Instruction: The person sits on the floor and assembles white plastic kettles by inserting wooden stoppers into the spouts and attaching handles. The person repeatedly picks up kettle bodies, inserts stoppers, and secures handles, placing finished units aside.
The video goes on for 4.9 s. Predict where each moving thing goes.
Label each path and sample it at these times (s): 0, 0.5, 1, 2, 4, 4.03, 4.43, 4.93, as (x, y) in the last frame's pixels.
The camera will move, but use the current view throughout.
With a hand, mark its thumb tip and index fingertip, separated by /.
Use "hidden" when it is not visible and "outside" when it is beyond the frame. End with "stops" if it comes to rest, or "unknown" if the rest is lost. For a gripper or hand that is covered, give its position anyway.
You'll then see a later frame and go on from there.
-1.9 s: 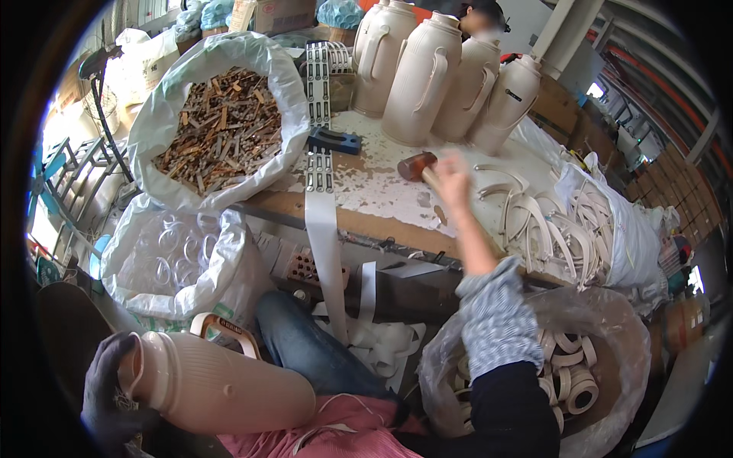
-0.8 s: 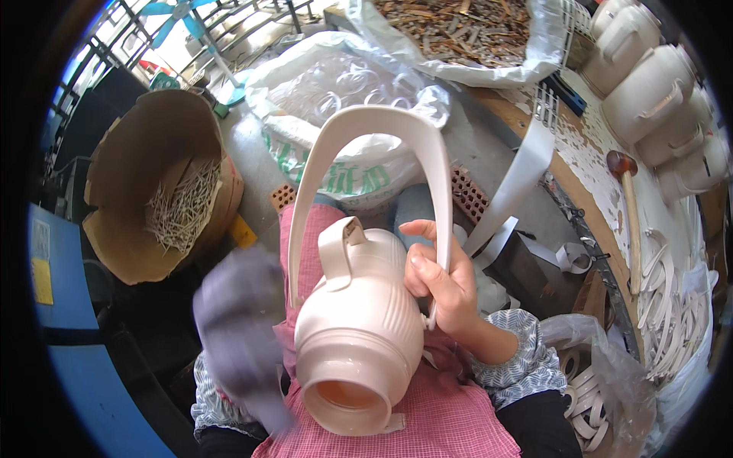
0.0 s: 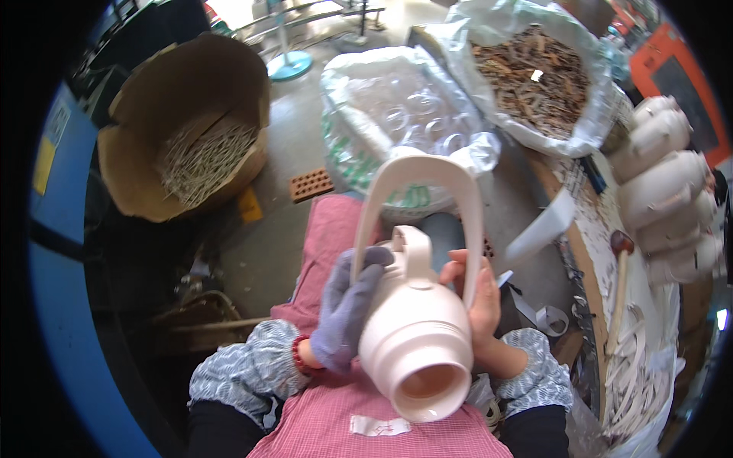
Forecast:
white plastic kettle body: (415, 332) (540, 177) (679, 258) hidden hidden hidden hidden hidden
white plastic kettle body: (216, 372) (216, 372) (216, 372) (216, 372) (249, 193) (248, 193) (240, 211) (150, 65)
white U-shaped carry handle: (421, 167) (527, 321) (683, 236) hidden hidden hidden hidden hidden
thin white plastic stick: hidden hidden hidden hidden (123, 183) (124, 189) (128, 230) hidden
clear plastic ring: hidden hidden hidden hidden hidden hidden (437, 140) (489, 160)
left hand: (374, 271)/(388, 262) (367, 229)/(398, 222) (374, 240)/(389, 229) (269, 132)/(268, 129) (165, 174)/(163, 132) (158, 167)/(156, 142) (160, 202)/(152, 213) (144, 83)/(114, 44)
right hand: (485, 267)/(453, 254) (628, 191)/(624, 166) (694, 290)/(702, 296) (300, 396)/(299, 386) (335, 264)/(324, 228) (345, 248)/(334, 218) (427, 145)/(429, 140) (493, 154)/(488, 162)

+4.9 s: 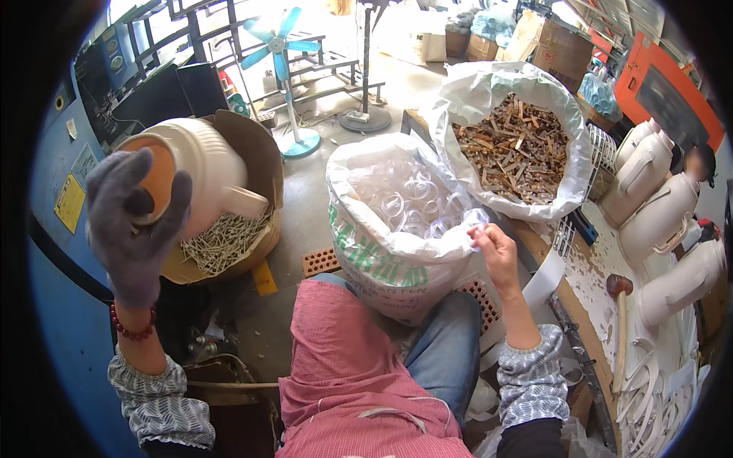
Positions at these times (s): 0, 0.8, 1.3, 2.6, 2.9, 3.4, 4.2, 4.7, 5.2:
white plastic kettle body: (189, 177) (447, 283) (447, 285) (395, 353) (392, 367) (385, 382) (420, 382) (426, 326) (393, 338)
small copper-colored trim strip: hidden hidden hidden (513, 182) (477, 197) (394, 333) (406, 339) hidden hidden
left hand: (184, 190)/(160, 160) (489, 325)/(539, 252) (488, 341)/(539, 283) (327, 336)/(339, 303) (388, 337)/(392, 318) (383, 348)/(391, 336) (398, 338)/(389, 341) (377, 358)/(392, 331) (362, 354)/(374, 330)
right hand: (477, 233)/(474, 241) (492, 314)/(491, 306) (491, 325)/(486, 321) (508, 180)/(514, 176) (482, 208)/(485, 201) (411, 339)/(408, 328) (466, 297)/(469, 292) (520, 188)/(519, 184) (483, 190)/(484, 178)

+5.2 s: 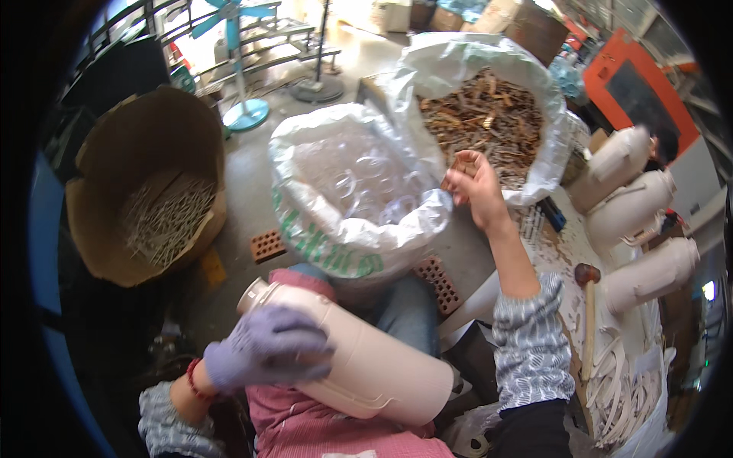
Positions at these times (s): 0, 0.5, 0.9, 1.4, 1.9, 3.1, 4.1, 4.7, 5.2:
white plastic kettle body: (355, 361) (339, 368) (325, 349) (356, 354) (500, 318) (332, 327) (357, 251) (320, 268) (332, 295)
wooden-handled mallet: (590, 303) (590, 303) (590, 303) (590, 303) (592, 296) (589, 285) stops
small copper-colored trim strip: (456, 174) (346, 350) (325, 379) (457, 333) (544, 284) hidden hidden hidden hidden
round white base cap with black center: hidden hidden hidden hidden hidden (481, 446) (514, 436) (443, 242) (457, 288)
left hand: (321, 370)/(331, 346) (323, 374)/(334, 350) (307, 393)/(314, 363) (332, 377)/(344, 341) (468, 241)/(461, 233) (347, 213)/(345, 210) (235, 214)/(262, 205) (191, 272)/(214, 266) (213, 275)/(234, 274)
right hand: (453, 172)/(455, 158) (351, 356)/(344, 343) (340, 392)/(335, 382) (368, 383)/(369, 352) (580, 283)/(592, 276) (479, 440)/(477, 443) (514, 438)/(518, 428) (433, 268)/(449, 239) (436, 331)/(458, 309)

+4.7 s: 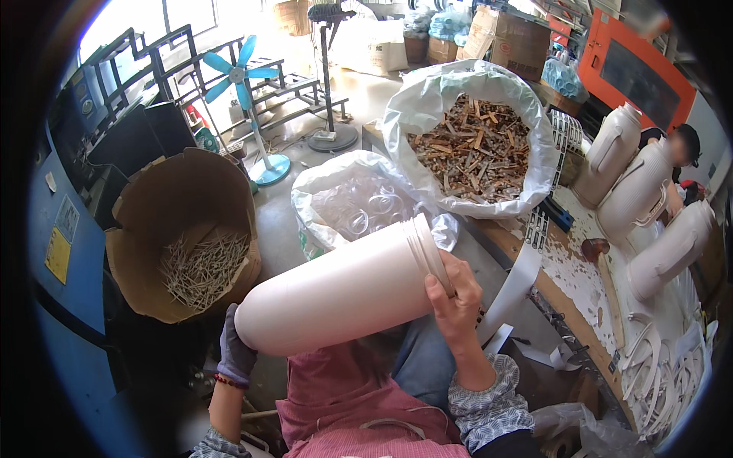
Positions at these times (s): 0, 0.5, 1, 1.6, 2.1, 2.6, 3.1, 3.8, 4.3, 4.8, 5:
white plastic kettle body: (338, 292) (350, 314) (349, 301) (338, 351) (346, 301) (366, 301) (337, 319) (367, 331) (357, 328) (354, 337) (356, 336)
round white base cap with black center: (432, 254) (446, 290) (478, 271) (423, 355) (461, 290) (470, 301) (442, 345) (397, 407) (385, 405) (381, 413) (384, 414)
black label sticker: hidden hidden hidden hidden hidden hidden hidden hidden (425, 291) (352, 317) (355, 314)
left hand: (230, 307)/(251, 303) (250, 310)/(268, 309) (217, 313)/(224, 301) (262, 317)/(276, 311) (216, 297)/(226, 289) (231, 280)/(243, 273) (224, 276)/(230, 252) (348, 232)/(340, 239) (336, 282)/(344, 245) (337, 306)/(344, 269) (342, 316)/(346, 266)
right hand: (427, 277)/(437, 251) (435, 330)/(448, 307) (477, 279)/(470, 267) (409, 412)/(397, 412) (468, 273)/(451, 266) (523, 267)/(483, 219) (443, 327)/(428, 323) (533, 231)/(535, 229) (430, 292)/(434, 290) (364, 310)/(369, 313) (364, 310)/(373, 310)

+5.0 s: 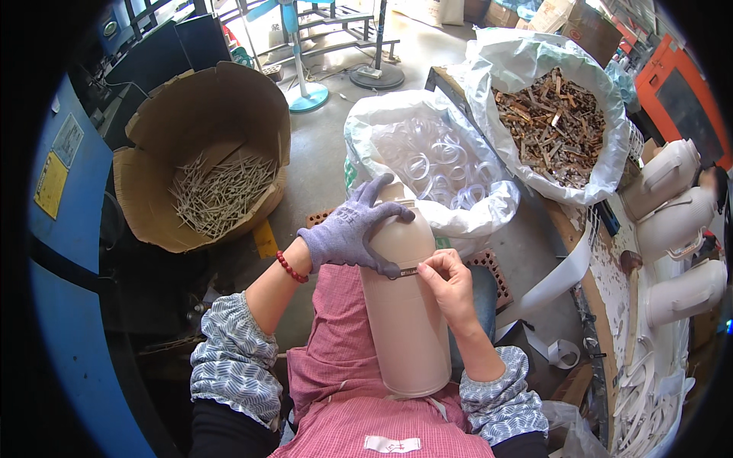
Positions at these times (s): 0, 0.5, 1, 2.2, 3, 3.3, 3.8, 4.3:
white plastic kettle body: (404, 298) (383, 296) (398, 321) (442, 304) (426, 348) (403, 361) (462, 368) (408, 347)
white U-shaped carry handle: hidden hidden hidden hidden (515, 193) (452, 199) (442, 227) (217, 267)
small copper-colored trim strip: hidden hidden hidden (450, 238) hidden hidden (424, 289) (467, 281)
small copper-colored trim strip: hidden (436, 260) (407, 294) (467, 263) hidden hidden hidden hidden
round white base cap with black center: (419, 390) (440, 393) (493, 333) (455, 374) hidden hidden hidden hidden
black label sticker: (405, 271) (339, 314) hidden hidden hidden hidden hidden hidden
left hand: (391, 271)/(408, 216) (309, 170)/(319, 169) (402, 313)/(406, 268) (352, 219)/(360, 201) (442, 411)/(443, 408) (402, 296)/(401, 281) (409, 323)/(415, 310) (325, 281)/(339, 246)
right hand: (415, 268)/(423, 270) (434, 271)/(428, 256) (427, 293)/(415, 275) (632, 398)/(634, 401) (498, 296)/(493, 276) (472, 305)/(469, 283) (484, 311)/(470, 292) (450, 288)/(456, 236)

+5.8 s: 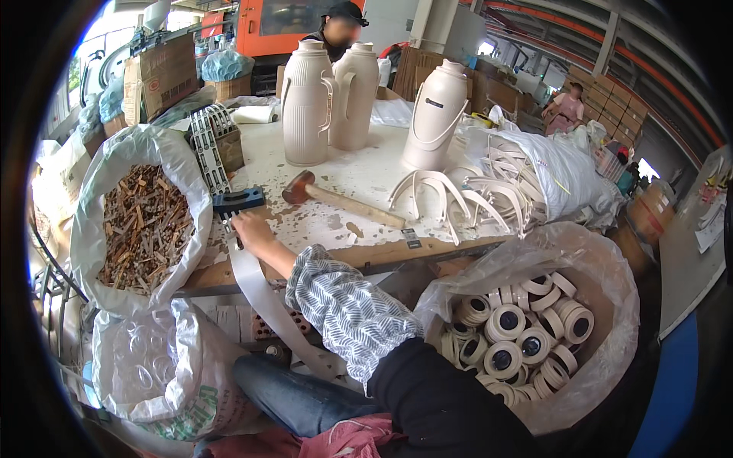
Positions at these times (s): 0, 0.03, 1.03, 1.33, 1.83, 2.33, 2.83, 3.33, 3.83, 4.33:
white plastic kettle body: hidden hidden outside outside outside (229, 442) (223, 439) (208, 451) (235, 432) (205, 456)
black label sticker: hidden hidden hidden hidden (270, 220) (237, 386) (211, 440) (205, 431) (202, 426) hidden
left hand: outside/(208, 452) outside/(207, 451) outside outside outside (172, 430)/(149, 410) (178, 441)/(144, 418) (187, 441)/(159, 423) (193, 444)/(153, 423) outside/(124, 455)
right hand: (240, 227)/(240, 228) (250, 226)/(250, 227) (285, 196)/(280, 187) (269, 219)/(264, 211) (269, 226)/(270, 224) (245, 380)/(244, 375) (206, 425)/(203, 420) (198, 419)/(196, 414) (202, 429)/(193, 406) (205, 420)/(195, 408)

